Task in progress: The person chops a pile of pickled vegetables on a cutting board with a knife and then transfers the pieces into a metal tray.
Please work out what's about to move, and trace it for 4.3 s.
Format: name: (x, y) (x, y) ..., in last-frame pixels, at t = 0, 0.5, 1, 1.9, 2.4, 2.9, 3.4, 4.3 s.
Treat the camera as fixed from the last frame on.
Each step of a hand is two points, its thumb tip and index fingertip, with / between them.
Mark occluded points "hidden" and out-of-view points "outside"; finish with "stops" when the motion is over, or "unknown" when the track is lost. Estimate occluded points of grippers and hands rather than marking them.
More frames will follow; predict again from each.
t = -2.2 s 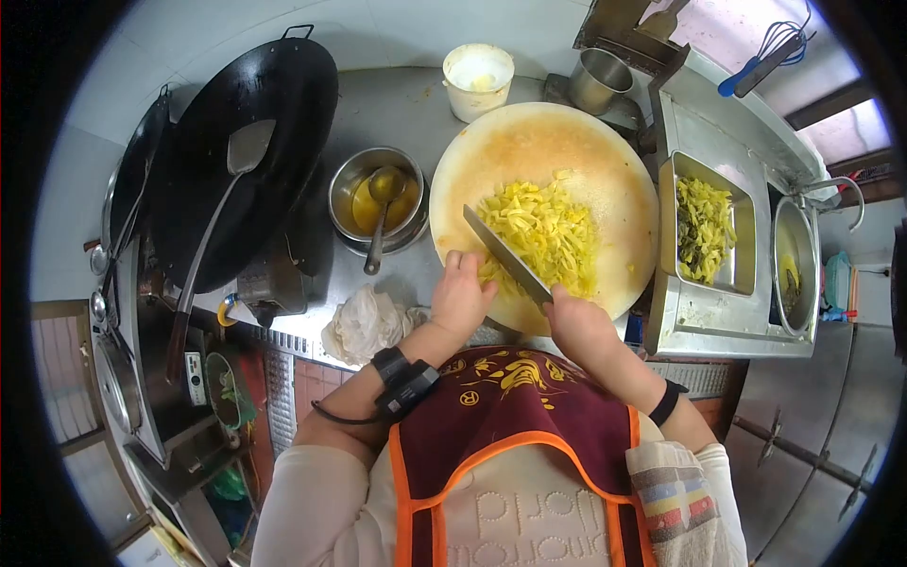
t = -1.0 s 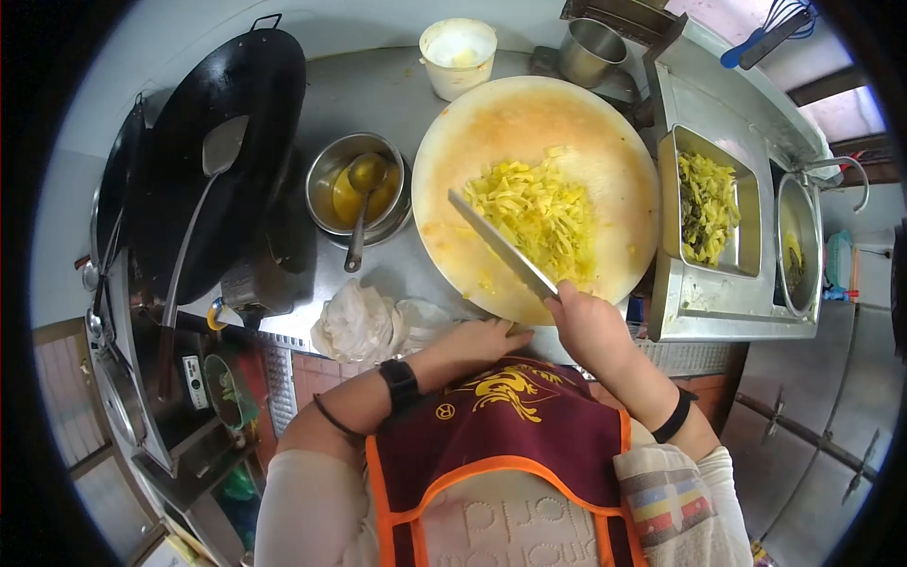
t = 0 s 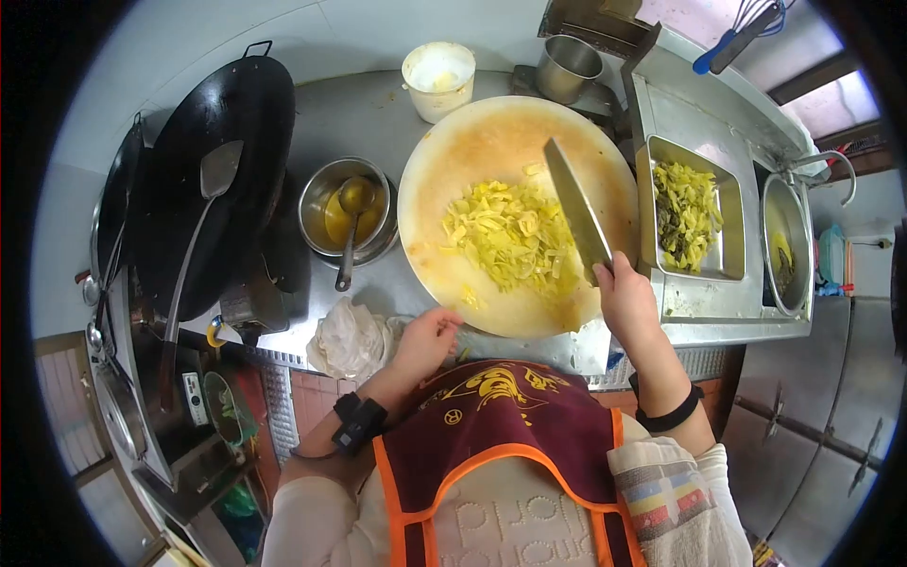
steel cleaver knife: (581, 217) (580, 235) (593, 241) (596, 247) (560, 228) (627, 256) (595, 237) (479, 300)
pile of chopped yellow pickled vegetables: (513, 235) (513, 235) (513, 235) (513, 235) (510, 239) (533, 226) (528, 211) (528, 211)
large yellow pickled vegetable piece: hidden hidden hidden hidden hidden hidden (481, 225) (375, 244)
left hand: (453, 326)/(457, 325) (473, 353)/(486, 332) (466, 354)/(466, 344) (476, 369)/(476, 362) (473, 268)/(468, 252) (515, 249)/(515, 218) (487, 236)/(474, 244) (374, 254)/(382, 255)
right hand: (598, 268)/(609, 272) (589, 299)/(602, 286) (599, 305)/(606, 293) (603, 310)/(610, 296) (572, 296)/(581, 278) (621, 315)/(631, 309) (599, 305)/(607, 288) (540, 336)/(537, 321)

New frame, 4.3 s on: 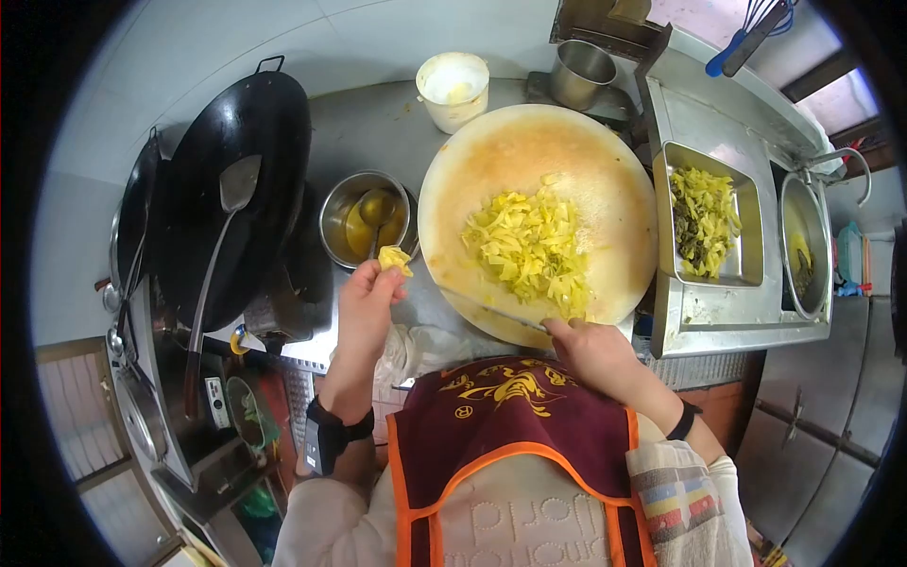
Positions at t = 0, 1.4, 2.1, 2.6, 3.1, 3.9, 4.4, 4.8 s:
steel cleaver knife: (499, 312) (512, 277) (509, 276) (539, 260) (540, 228) (544, 211) (536, 213) (557, 203)
large yellow pickled vegetable piece: (395, 259) (488, 288) hidden hidden hidden hidden hidden hidden
left hand: (395, 269)/(403, 269) (488, 300)/(482, 286) (459, 286)/(449, 269) (498, 302)/(490, 262) (500, 292)/(497, 259) (517, 250)/(520, 236) (513, 264)/(513, 244) (498, 256)/(489, 222)
right hand: (559, 347)/(556, 332) (559, 325)/(568, 321) (560, 331)/(567, 326) (582, 317)/(587, 314) (579, 288)/(581, 281) (577, 273)/(581, 269) (576, 279)/(579, 273) (587, 260)/(596, 257)

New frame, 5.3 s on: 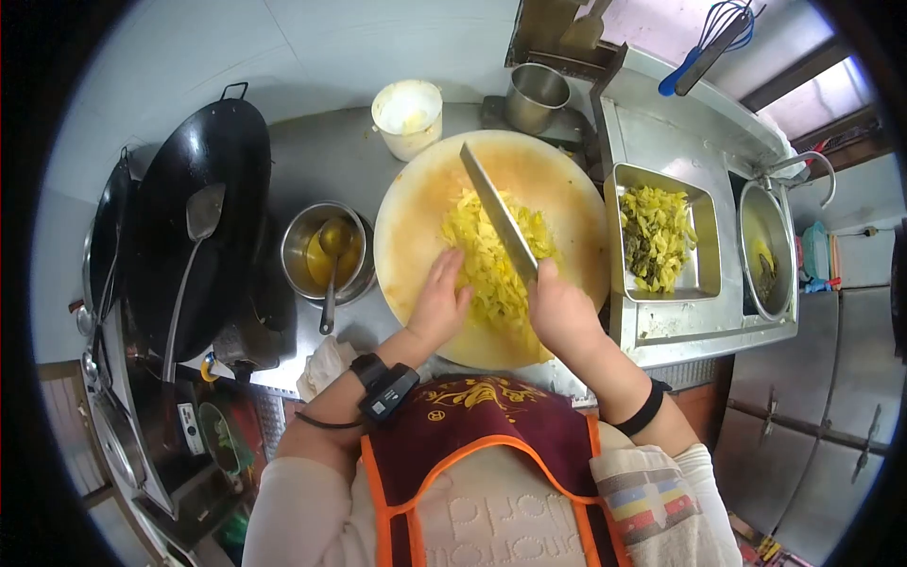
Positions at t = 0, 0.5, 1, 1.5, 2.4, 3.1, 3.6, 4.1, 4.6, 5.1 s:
steel cleaver knife: (502, 218) (482, 248) (470, 275) (462, 282) (461, 272) (580, 244) (543, 259) (603, 269) (568, 255) (573, 277)
left hand: (467, 289)/(458, 253) (476, 304)/(460, 265) (456, 313)/(435, 274) (451, 316)/(435, 280) (451, 315)/(444, 283) (489, 315)/(473, 267) (492, 312)/(478, 263) (531, 313)/(531, 302) (515, 321)/(527, 304) (518, 319)/(523, 311)
right hand: (543, 298)/(545, 290) (530, 315)/(534, 304) (506, 327)/(517, 322) (499, 330)/(510, 326) (504, 326)/(506, 319) (590, 314)/(598, 306) (544, 322)/(555, 313) (595, 327)/(604, 322) (568, 320)/(578, 309) (573, 338)/(584, 329)

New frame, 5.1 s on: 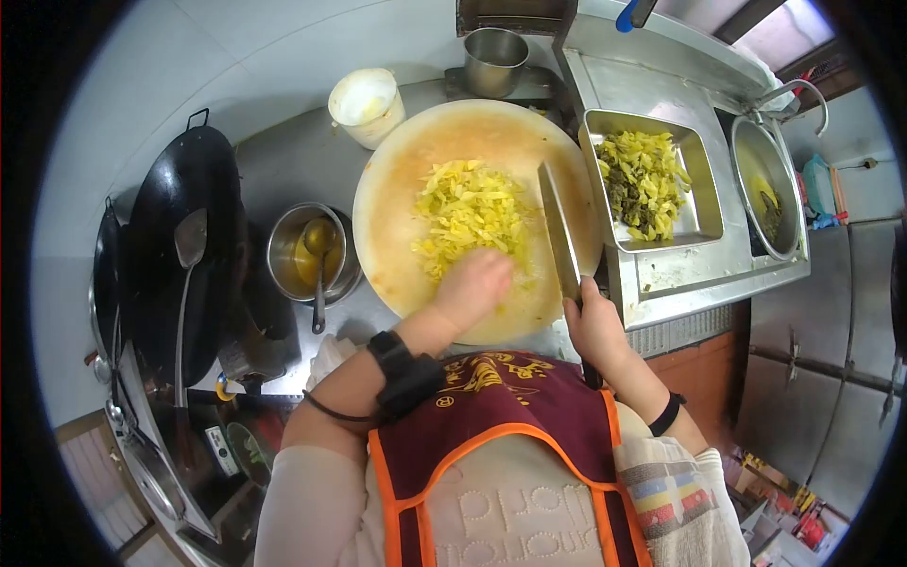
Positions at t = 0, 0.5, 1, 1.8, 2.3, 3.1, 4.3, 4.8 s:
steel cleaver knife: (560, 237) (482, 252) (474, 283) (440, 279) (441, 274) (478, 209) (449, 235) (443, 239)
left hand: (508, 288)/(512, 280) (398, 286)/(393, 269) (369, 277)/(361, 270) (424, 293)/(417, 284) (430, 294)/(424, 290) (431, 193)/(427, 167) (433, 265)/(427, 251) (419, 277)/(409, 250)
right hand: (569, 301)/(580, 289) (532, 319)/(527, 294) (532, 318)/(532, 304) (499, 319)/(501, 310) (499, 316)/(505, 310) (521, 268)/(526, 257) (504, 287)/(508, 279) (500, 292)/(502, 283)

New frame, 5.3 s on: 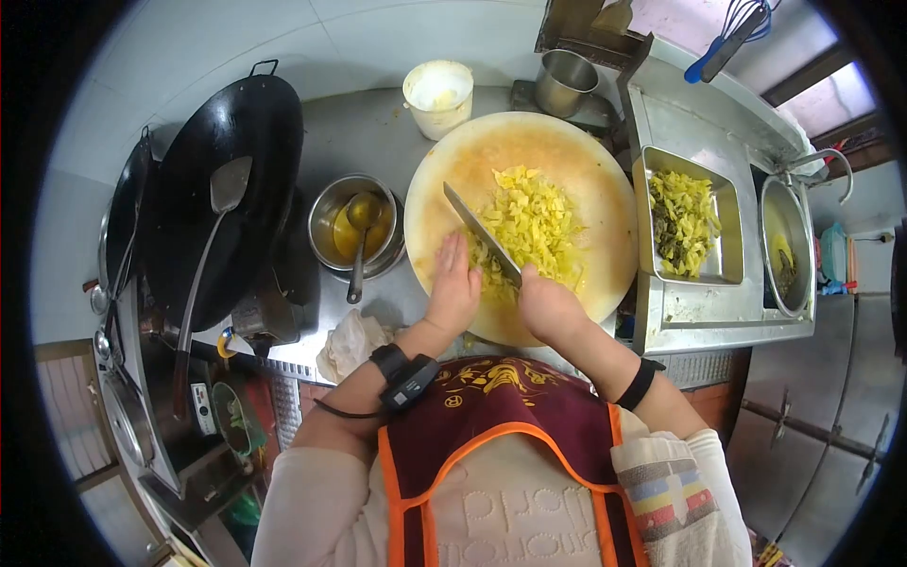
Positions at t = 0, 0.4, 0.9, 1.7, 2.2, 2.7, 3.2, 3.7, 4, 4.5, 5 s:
steel cleaver knife: (486, 238) (483, 240) (500, 221) (481, 307) (508, 254) (509, 252) (529, 229) (519, 215) (500, 232) (508, 217) (485, 242)
left hand: (474, 269)/(458, 237) (486, 272)/(467, 239) (493, 270)/(469, 234) (409, 332)/(403, 311) (468, 358)/(466, 334) (469, 352)/(473, 339) (450, 302)/(447, 294) (457, 260)/(450, 240) (454, 235)/(443, 203) (475, 272)/(477, 254) (476, 274)/(476, 263)
right hand: (524, 292)/(532, 286) (529, 295)/(530, 289) (542, 278)/(543, 269) (543, 336)/(549, 331) (550, 298)/(561, 296) (551, 297)/(562, 295) (561, 291)/(573, 290) (552, 281)/(565, 279) (538, 285)/(547, 283) (540, 272)/(551, 272) (529, 291)/(536, 289)

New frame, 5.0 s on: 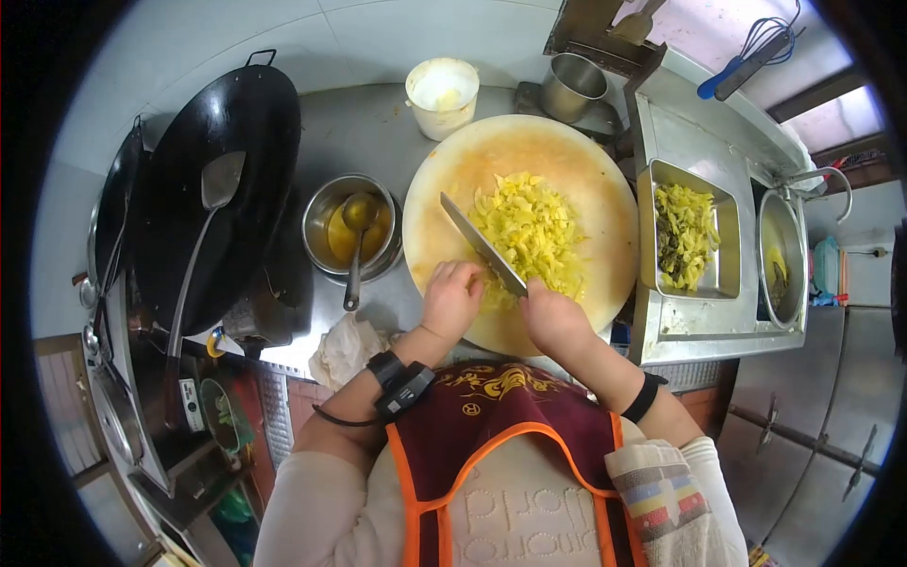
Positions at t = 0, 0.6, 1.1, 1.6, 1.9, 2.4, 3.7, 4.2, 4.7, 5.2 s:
steel cleaver knife: (488, 251) (476, 255) (494, 255) (501, 259) (503, 258) (517, 261) (535, 243) (574, 235) (567, 225) (559, 224)
left hand: (477, 283)/(477, 271) (474, 316)/(467, 291) (481, 306)/(475, 290) (509, 377)/(522, 369) (522, 377)/(536, 369) (489, 345)/(488, 331) (467, 306)/(462, 281) (509, 239)/(476, 204) (518, 224)/(498, 192) (525, 220)/(516, 191)
right hand: (531, 302)/(538, 300) (519, 313)/(532, 310) (535, 312)/(546, 309) (537, 310)/(550, 308) (539, 311)/(551, 310) (549, 314)/(559, 313) (555, 313)/(563, 302) (585, 304)/(591, 274) (579, 294)/(584, 267) (570, 296)/(576, 270)

